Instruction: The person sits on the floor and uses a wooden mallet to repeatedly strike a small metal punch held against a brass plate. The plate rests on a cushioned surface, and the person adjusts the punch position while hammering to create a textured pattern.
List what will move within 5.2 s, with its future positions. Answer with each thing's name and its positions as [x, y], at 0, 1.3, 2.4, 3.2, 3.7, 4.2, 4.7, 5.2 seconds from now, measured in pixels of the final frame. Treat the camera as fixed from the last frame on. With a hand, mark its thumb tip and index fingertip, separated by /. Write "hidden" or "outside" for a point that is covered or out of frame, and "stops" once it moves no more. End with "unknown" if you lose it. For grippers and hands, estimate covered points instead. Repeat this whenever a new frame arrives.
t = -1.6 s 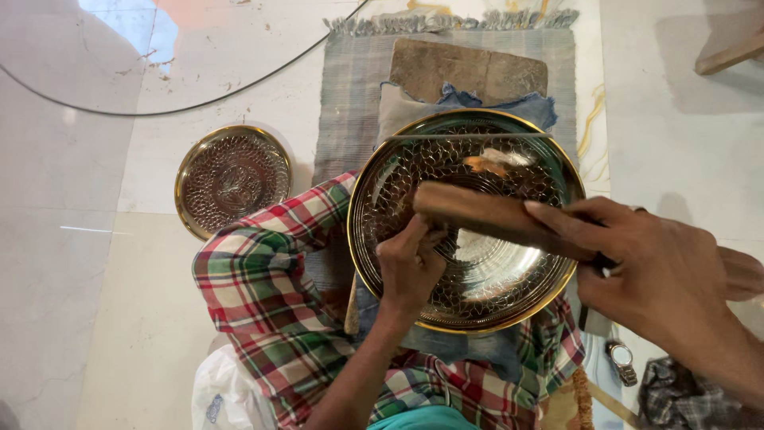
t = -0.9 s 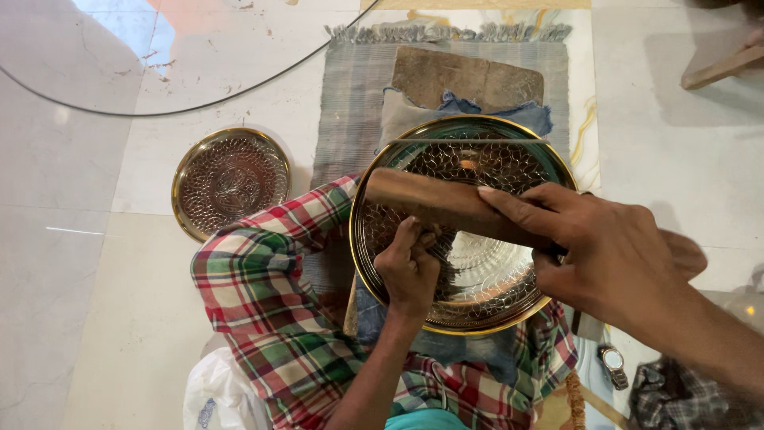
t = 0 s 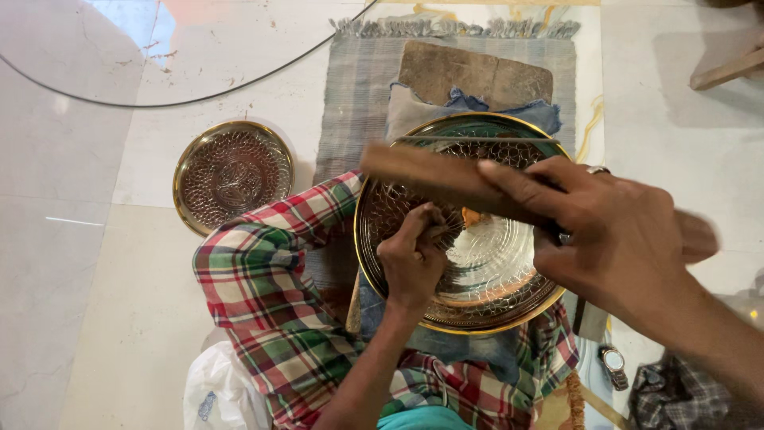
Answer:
wooden mallet: [537, 201] [581, 275] [556, 216] [557, 223] [559, 309] [576, 282] [564, 218] [535, 200]
small metal punch: [437, 222] [471, 226] hidden [445, 224] [473, 230] [468, 226] [445, 225] [422, 223]
left hand: [425, 235]/[432, 207] [438, 233]/[477, 216] [424, 240]/[428, 205] [427, 231]/[436, 208] [436, 229]/[485, 223] [435, 225]/[478, 211] [419, 235]/[425, 213] [415, 239]/[415, 208]
right hand: [559, 232]/[496, 164] [570, 305]/[592, 242] [560, 251]/[481, 185] [577, 255]/[527, 193] [548, 347]/[569, 288] [562, 303]/[582, 246] [594, 257]/[525, 198] [546, 231]/[477, 171]

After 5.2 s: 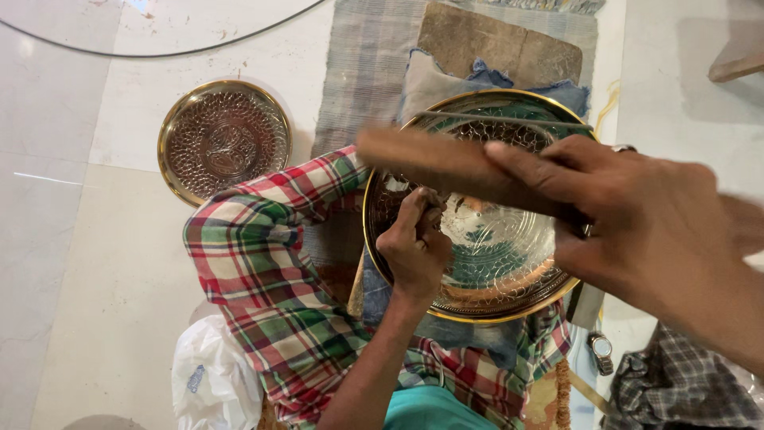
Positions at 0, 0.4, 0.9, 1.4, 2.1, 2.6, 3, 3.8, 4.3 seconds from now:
wooden mallet: [561, 189] [685, 222] [568, 333] [595, 282] [552, 345] [575, 321] [572, 312] [568, 307] [568, 298]
small metal punch: [431, 204] [421, 200] [431, 188] [222, 282] [492, 192] [496, 203] [495, 199] [452, 172] [461, 175]
left hand: [422, 221]/[425, 188] [425, 206]/[419, 188] [440, 206]/[440, 186] [241, 273]/[223, 259] [477, 195]/[502, 179] [463, 206]/[501, 185] [464, 202]/[502, 183] [460, 191]/[465, 166] [467, 189]/[473, 165]
right hand: [569, 222]/[501, 153] [627, 247]/[644, 239] [525, 348]/[534, 336] [557, 274]/[567, 275] [514, 352]/[531, 344] [544, 342]/[580, 312] [546, 345]/[593, 301] [517, 326]/[526, 314] [518, 316]/[526, 318]

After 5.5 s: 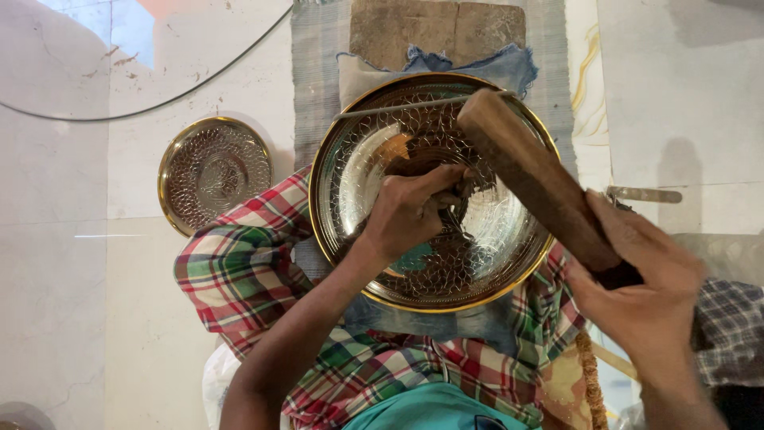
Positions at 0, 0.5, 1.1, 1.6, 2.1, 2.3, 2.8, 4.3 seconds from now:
wooden mallet: [578, 225] [555, 199] [546, 196] [515, 172] [548, 188] [556, 203] [561, 288] [552, 190]
small metal punch: [464, 185] hidden hidden hidden hidden hidden [466, 194] [440, 199]
left hand: [431, 196]/[465, 169] [430, 198]/[460, 181] [429, 201]/[452, 179] [420, 222]/[427, 202] [424, 214]/[438, 193] [431, 203]/[454, 185] [440, 198]/[476, 176] [420, 209]/[439, 181]
right hand: [566, 253]/[595, 191] [564, 243]/[547, 172] [577, 241]/[540, 177] [547, 210]/[459, 158] [576, 216]/[494, 176] [578, 237]/[547, 177] [545, 322]/[576, 263] [557, 217]/[529, 129]

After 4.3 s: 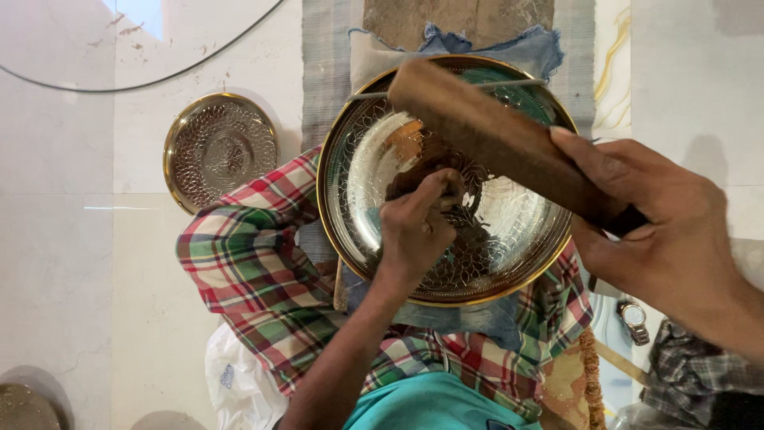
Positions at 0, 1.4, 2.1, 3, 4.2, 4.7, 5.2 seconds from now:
wooden mallet: [573, 185] [641, 270] [575, 320] [577, 308] [595, 251] [605, 243] [575, 251]
small metal punch: [451, 188] [495, 183] [516, 212] [501, 208] [343, 206] [395, 160] [401, 169]
large engraved brass plate: [448, 180] [448, 180] [448, 180] [448, 180] [462, 177] [468, 179] [461, 184]
left hand: [430, 197]/[452, 169] [464, 186]/[506, 173] [494, 196]/[517, 208] [479, 197]/[507, 208] [360, 213]/[350, 192] [388, 170]/[395, 145] [383, 179]/[393, 149]
right hand: [576, 214]/[554, 118] [592, 299]/[644, 250] [529, 338]/[581, 301] [530, 338]/[580, 294] [545, 264]/[558, 260] [567, 265]/[584, 250] [555, 275]/[591, 215]

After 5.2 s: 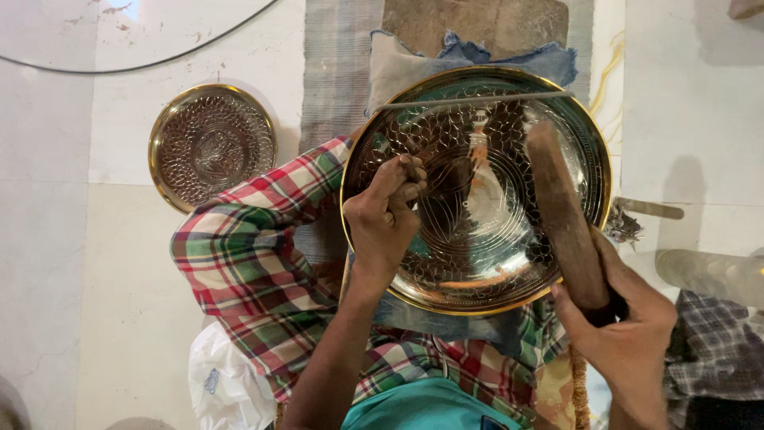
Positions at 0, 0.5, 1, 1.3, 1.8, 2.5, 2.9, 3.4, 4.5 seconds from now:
wooden mallet: [579, 263] [545, 190] [519, 167] [541, 215] [545, 230] [497, 157] [536, 167] [531, 283] [548, 218]
small metal punch: [413, 174] [412, 173] [415, 180] [433, 177] [435, 181] [399, 188] [410, 179] [440, 192] hidden
left hand: [393, 183]/[407, 155] [389, 190]/[404, 152] [392, 192]/[407, 155] [407, 181]/[441, 159] [403, 195]/[436, 167] [388, 179]/[391, 159] [391, 191]/[414, 160] [411, 190]/[456, 193] [391, 195]/[416, 167]
right hand: [559, 286]/[596, 229] [569, 230]/[533, 141] [543, 201]/[484, 117] [542, 248]/[554, 170] [538, 270]/[551, 199] [505, 204]/[455, 123] [535, 214]/[529, 122] [533, 311]/[570, 262] [555, 254]/[543, 174]

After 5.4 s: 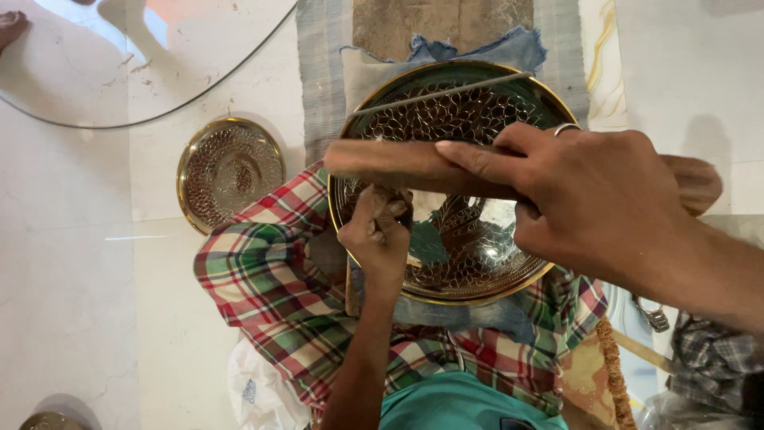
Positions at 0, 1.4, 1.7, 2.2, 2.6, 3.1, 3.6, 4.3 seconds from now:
wooden mallet: [519, 173] [540, 248] [537, 265] [519, 190] [523, 200] [544, 294] [549, 202] [511, 174]
small metal punch: hidden hidden [417, 188] [403, 188] [425, 199] [449, 212] [430, 204] [401, 193]
left hand: [384, 195]/[381, 179] [398, 201]/[430, 185] [390, 196]/[415, 173] [386, 198]/[398, 173] [389, 203]/[409, 183] [408, 204]/[456, 204] [396, 214]/[406, 186] [390, 193]/[400, 184]
right hand: [545, 203]/[454, 151] [545, 279]/[551, 210] [540, 295]/[545, 230] [544, 234]/[502, 164] [547, 236]/[497, 169] [540, 318]/[566, 276] [549, 228]/[518, 161] [530, 209]/[468, 144]

